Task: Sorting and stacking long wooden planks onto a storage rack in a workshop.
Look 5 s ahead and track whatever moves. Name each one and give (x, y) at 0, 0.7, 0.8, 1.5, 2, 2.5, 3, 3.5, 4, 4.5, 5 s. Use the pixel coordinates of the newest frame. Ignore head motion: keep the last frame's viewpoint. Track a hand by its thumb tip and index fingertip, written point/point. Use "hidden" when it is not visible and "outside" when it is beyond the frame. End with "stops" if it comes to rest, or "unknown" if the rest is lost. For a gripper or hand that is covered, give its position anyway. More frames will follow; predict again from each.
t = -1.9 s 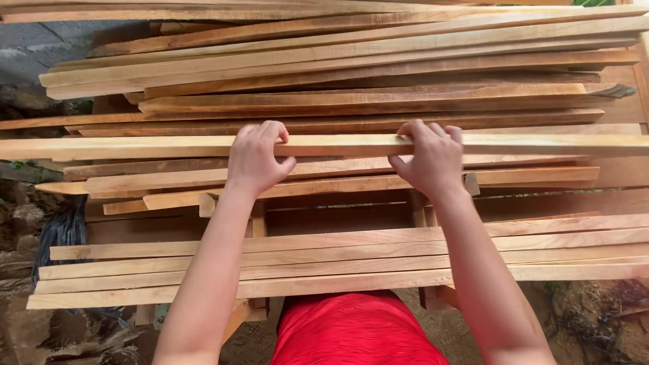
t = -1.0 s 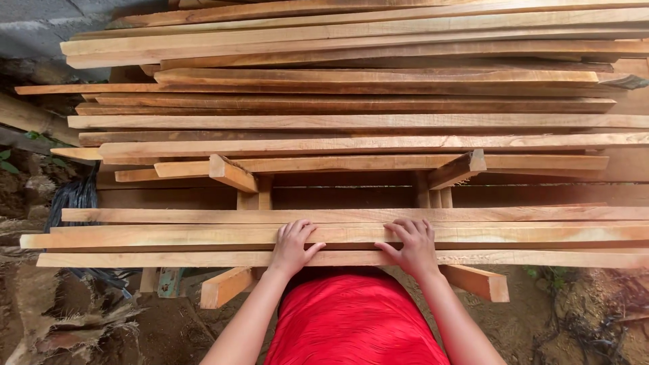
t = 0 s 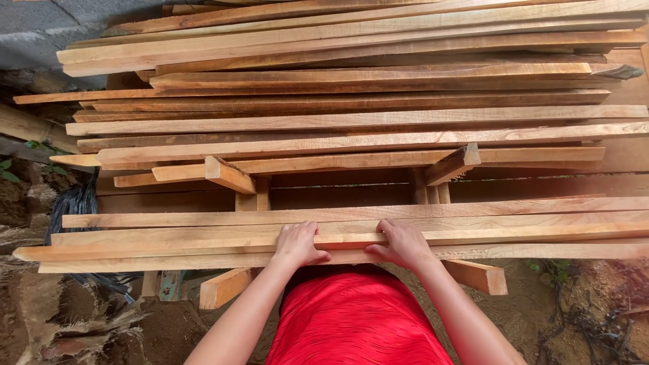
right hand: (367, 249)/(383, 233) (365, 242)/(373, 227) (366, 243)/(373, 228) (367, 232)/(374, 218) (349, 256)/(357, 224) (342, 256)/(351, 226) (343, 244)/(352, 227) (341, 243)/(345, 228) (341, 243)/(352, 226) (340, 241)/(343, 229) (336, 223)/(344, 214)

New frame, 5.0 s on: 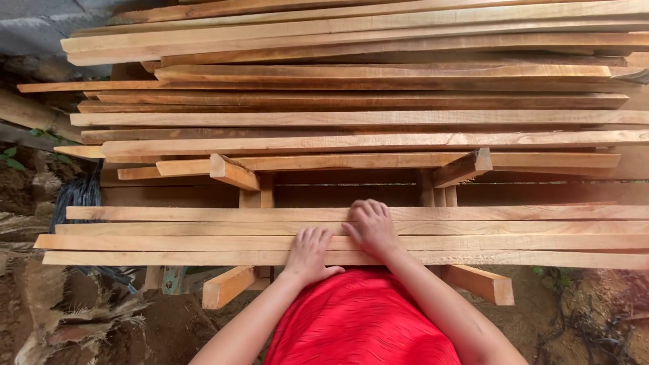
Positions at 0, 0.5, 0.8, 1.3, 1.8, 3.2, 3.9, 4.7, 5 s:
long pale wooden plank: (364, 118) (364, 118) (364, 118) (368, 116) (360, 122) (354, 236) (354, 233) (348, 232) (349, 228)
left hand: (341, 269)/(330, 232) (340, 269)/(328, 229) (347, 253)/(330, 233) (313, 133)/(304, 115) (302, 139)/(296, 123) (321, 241)/(311, 224) (328, 247)/(306, 213) (343, 238)/(320, 201) (343, 245)/(322, 205)
right hand: (342, 227)/(351, 219) (334, 218)/(360, 220) (337, 210)/(351, 209) (375, 140)/(389, 116) (383, 138)/(392, 121) (378, 240)/(386, 225) (376, 235)/(388, 222) (362, 235)/(370, 216) (356, 232)/(365, 215)

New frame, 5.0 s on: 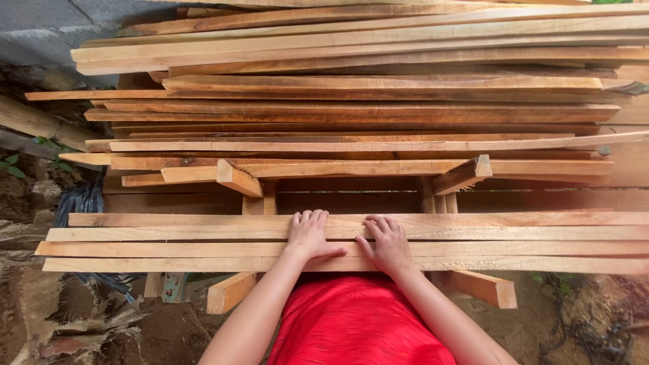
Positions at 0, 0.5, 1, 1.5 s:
left hand: (345, 251)/(324, 212) (337, 259)/(321, 215) (333, 259)/(322, 217) (331, 257)/(320, 217)

